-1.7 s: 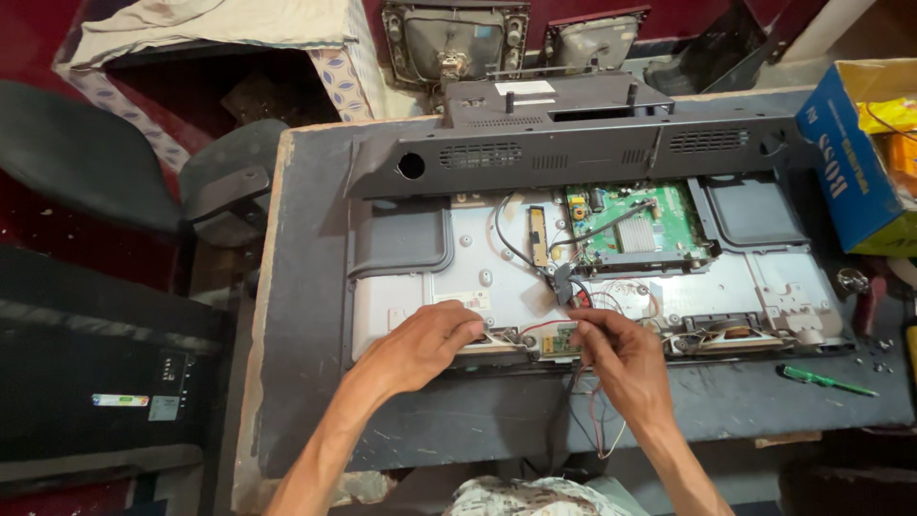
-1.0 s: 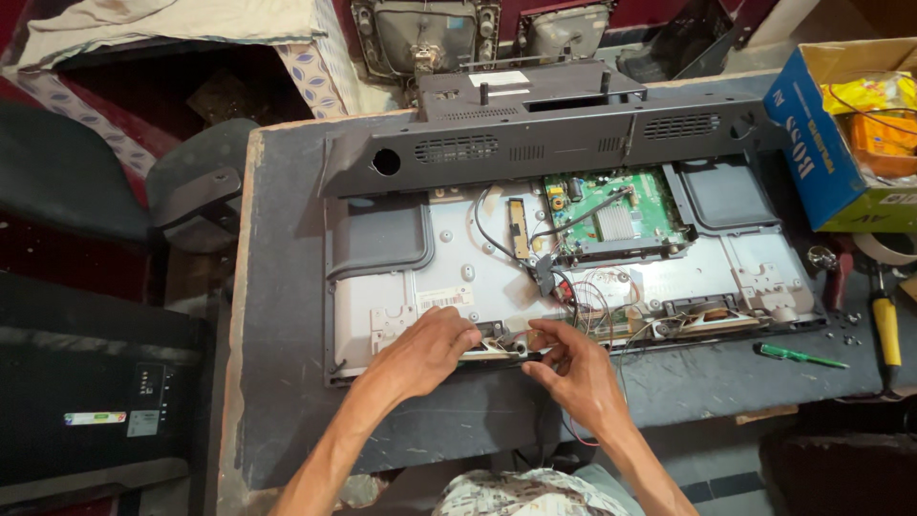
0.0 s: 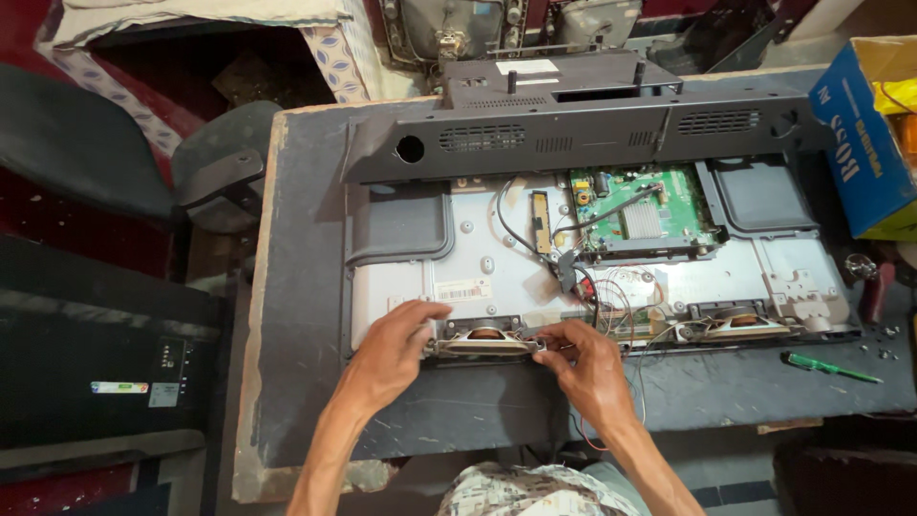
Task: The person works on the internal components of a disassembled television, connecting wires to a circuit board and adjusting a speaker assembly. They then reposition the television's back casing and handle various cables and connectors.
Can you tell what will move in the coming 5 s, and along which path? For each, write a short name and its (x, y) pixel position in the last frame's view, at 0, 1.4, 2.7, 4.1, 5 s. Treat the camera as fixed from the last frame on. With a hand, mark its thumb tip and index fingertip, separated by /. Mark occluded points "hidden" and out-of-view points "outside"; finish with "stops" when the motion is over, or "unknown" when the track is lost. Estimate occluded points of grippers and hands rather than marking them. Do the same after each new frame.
small oval TV speaker: (484, 338) (484, 345) (487, 343) (503, 335) (503, 335)
black power cord with plug: (566, 271) (566, 271) (566, 271) (569, 260) (593, 288)
red and white speaker wires: (585, 433) (585, 433) (605, 415) (707, 423) (791, 406)
left hand: (428, 335)/(444, 313) (438, 365)/(437, 348) (448, 362)/(449, 348) (561, 303)/(582, 252) (594, 217)/(598, 220)
right hand: (538, 355)/(541, 335) (543, 352)/(543, 334) (588, 340)/(582, 323) (744, 377)/(740, 370) (811, 378)/(825, 346)

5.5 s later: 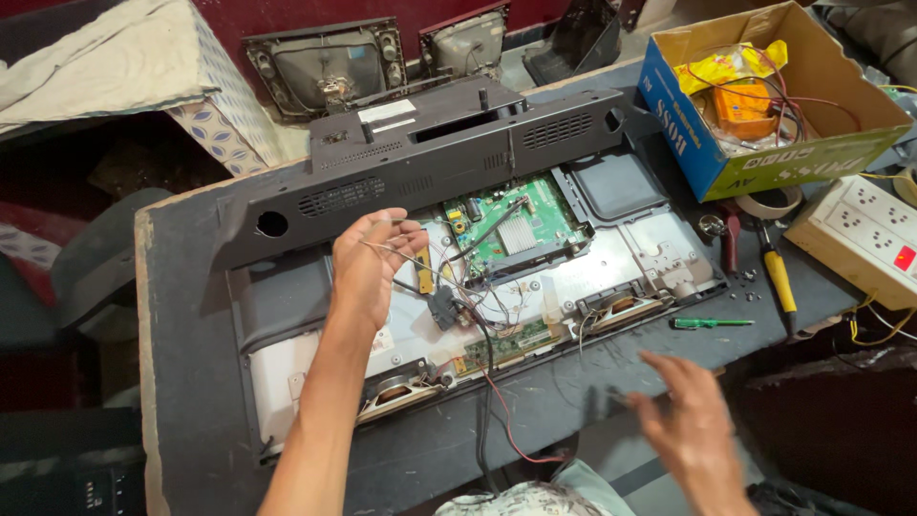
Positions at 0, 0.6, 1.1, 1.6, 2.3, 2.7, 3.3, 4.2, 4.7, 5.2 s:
black power cord with plug: (446, 307) (450, 313) (433, 315) (454, 318) (419, 330) (382, 344) (420, 327) (448, 321) stops
red and white speaker wires: (537, 456) (537, 456) (537, 456) (537, 456) (537, 456) (537, 456) (537, 456) (494, 465) (489, 472) (477, 471)
button board with multicolored wire harness: (423, 267) (431, 266) (493, 273) (478, 266) (460, 261) (442, 259) (416, 266) stops
left hand: (387, 213)/(406, 214) (443, 306)/(431, 277) (434, 324)/(429, 299) (444, 338)/(455, 288) (420, 356)/(423, 320) (388, 352)/(390, 337) (421, 330)/(423, 312) (439, 336)/(441, 294) (412, 358)/(404, 315) (434, 420)/(435, 379)
right hand: (634, 397)/(646, 350) (503, 317)/(510, 305) (540, 250)/(540, 241) (514, 241)/(512, 232) (514, 221)/(512, 215) (490, 176)/(492, 167) (469, 282)/(470, 249) (501, 475)/(508, 464) (495, 499)/(496, 490) (540, 429)/(543, 432)

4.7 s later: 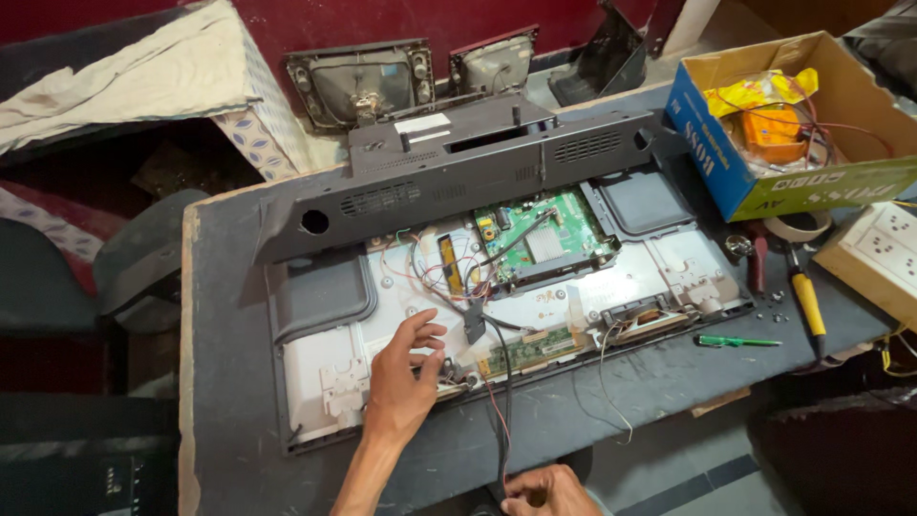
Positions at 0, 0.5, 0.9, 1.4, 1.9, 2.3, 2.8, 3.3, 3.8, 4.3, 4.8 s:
red and white speaker wires: (507, 473) (503, 462) (519, 378) (496, 319) (530, 153) (675, 94) (665, 82) (643, 108) (669, 109) (559, 261) (615, 219)
button board with multicolored wire harness: (450, 265) (450, 265) (450, 265) (450, 265) (450, 265) (440, 249) (430, 244) (364, 265) (381, 182) (589, 158) (552, 211)
left hand: (439, 353)/(433, 311) (461, 411)/(464, 372) (480, 351)/(490, 345) (360, 322)/(370, 317) (435, 340)/(391, 288) (447, 316)/(460, 277) (346, 215)/(347, 210) (222, 211)/(236, 207) (250, 29)/(283, 37) (640, 67)/(663, 75) (479, 224)/(491, 182)
right hand: (511, 502)/(512, 493) (562, 429)/(565, 433) (563, 397)/(563, 372) (682, 313)/(685, 299) (685, 50)/(684, 48) outside/(816, 1) (789, 1)/outside (745, 37)/(725, 50) (771, 52)/(741, 75) (585, 185)/(591, 149) (591, 180)/(586, 185)

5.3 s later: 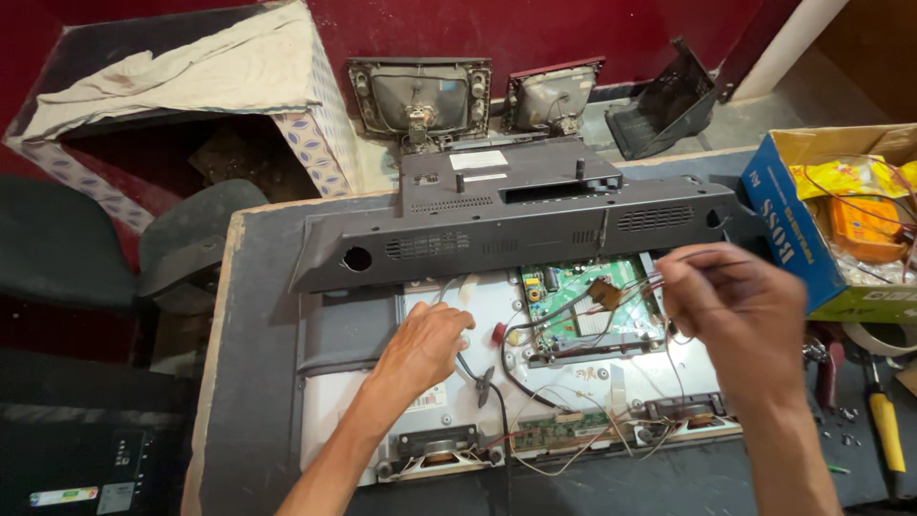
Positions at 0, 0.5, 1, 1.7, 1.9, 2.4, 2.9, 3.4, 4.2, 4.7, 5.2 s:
red and white speaker wires: (671, 358) (785, 326) (762, 307) (788, 287) (834, 305) (624, 302) (426, 240) (368, 216) (424, 299) (449, 279) (509, 349)
button board with multicolored wire harness: (606, 295) (667, 299) (705, 309) stops
left hand: (463, 345)/(469, 327) (528, 351)/(542, 325) (541, 336)/(540, 330) (576, 295)/(595, 276) (618, 368)/(640, 350) (588, 373)/(599, 326) (367, 135)/(369, 106) (302, 71)/(276, 42) (403, 335)/(381, 288) (427, 334)/(410, 293) (443, 342)/(448, 329)
right hand: (668, 267)/(663, 269) (906, 238)/(871, 240) (872, 244)/(854, 242) outside outside (801, 264)/(877, 169) (480, 409)/(485, 347) (564, 354)/(561, 310) (541, 426)/(539, 410) (514, 467)/(515, 418) (517, 469)/(516, 408)

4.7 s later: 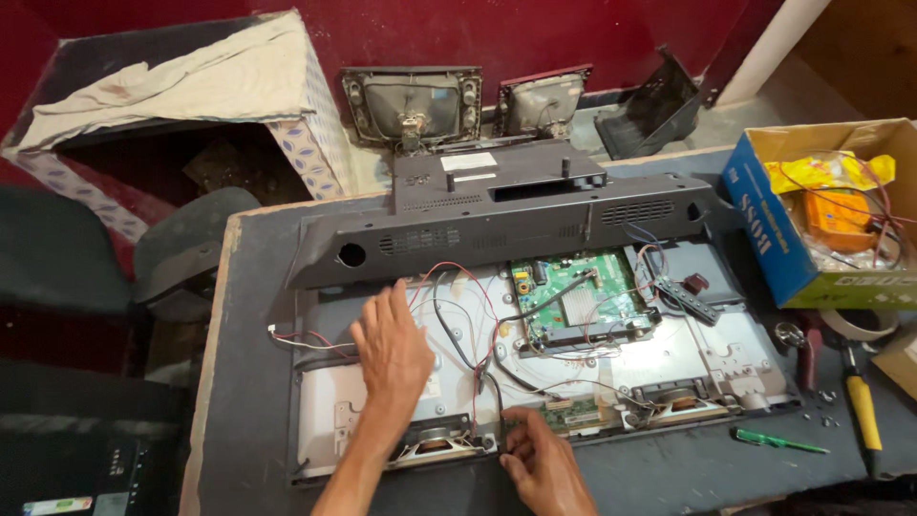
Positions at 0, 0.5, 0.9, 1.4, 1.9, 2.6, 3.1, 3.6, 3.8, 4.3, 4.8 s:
black power cord with plug: (483, 376) (481, 377) (490, 402) (477, 392) (490, 374) (489, 377) (488, 397) (495, 370) (485, 419) (462, 459) outside
red and white speaker wires: (437, 268) (483, 311) (407, 272) outside outside outside outside outside stops
left hand: (419, 329)/(401, 290) (431, 327)/(436, 315) (383, 309)/(394, 295) (448, 475)/(476, 455) outside outside outside outside/(490, 480) (533, 509)/(536, 504) (386, 409)/(424, 361) (569, 496)/(582, 493)
right hand: (507, 459)/(507, 412) (509, 459)/(507, 399) (531, 469)/(534, 413) (526, 439)/(521, 393) (543, 430)/(540, 415) (511, 457)/(534, 457) (524, 430)/(529, 438) (537, 302)/(516, 303) (525, 309)/(504, 291) (541, 495)/(540, 489) (542, 503)/(533, 448)

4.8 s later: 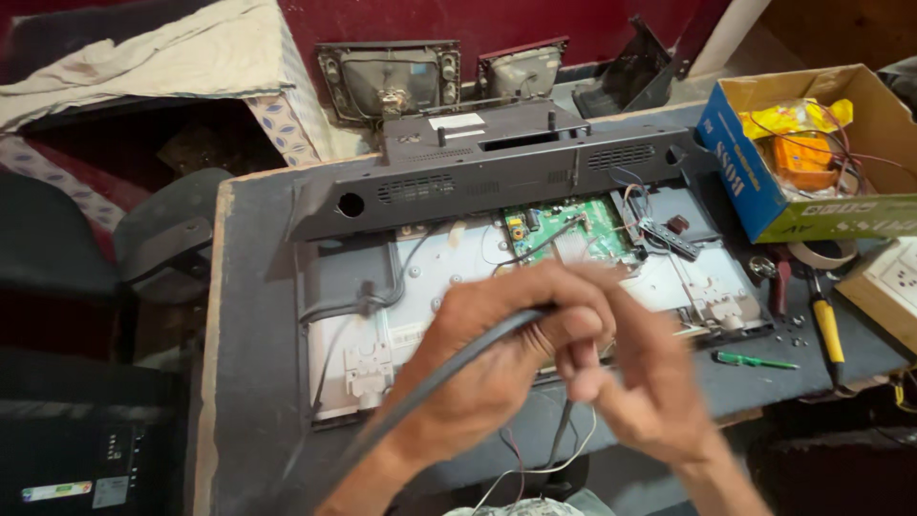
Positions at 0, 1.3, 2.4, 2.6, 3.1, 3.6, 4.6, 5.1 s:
black power cord with plug: (509, 327) (552, 299) (440, 286) (215, 316) (204, 379) (232, 371) (220, 400) (224, 395)
red and white speaker wires: (523, 470) (523, 470) (523, 470) (523, 470) (527, 446) (523, 389) (543, 451) (544, 450)
left hand: (584, 323)/(593, 331) (566, 356)/(578, 348) (469, 314)/(473, 289) (242, 256)/(265, 263) (192, 348)/(207, 345) (237, 372)/(225, 356) (276, 459)/(240, 415) (281, 493)/(261, 434)
right hand: (557, 353)/(546, 317) (628, 237)/(602, 176) (463, 196)/(439, 228) (471, 300)/(449, 253) (507, 497)/(505, 489) (561, 361)/(554, 368) (481, 514)/(470, 475) (489, 492)/(499, 485)

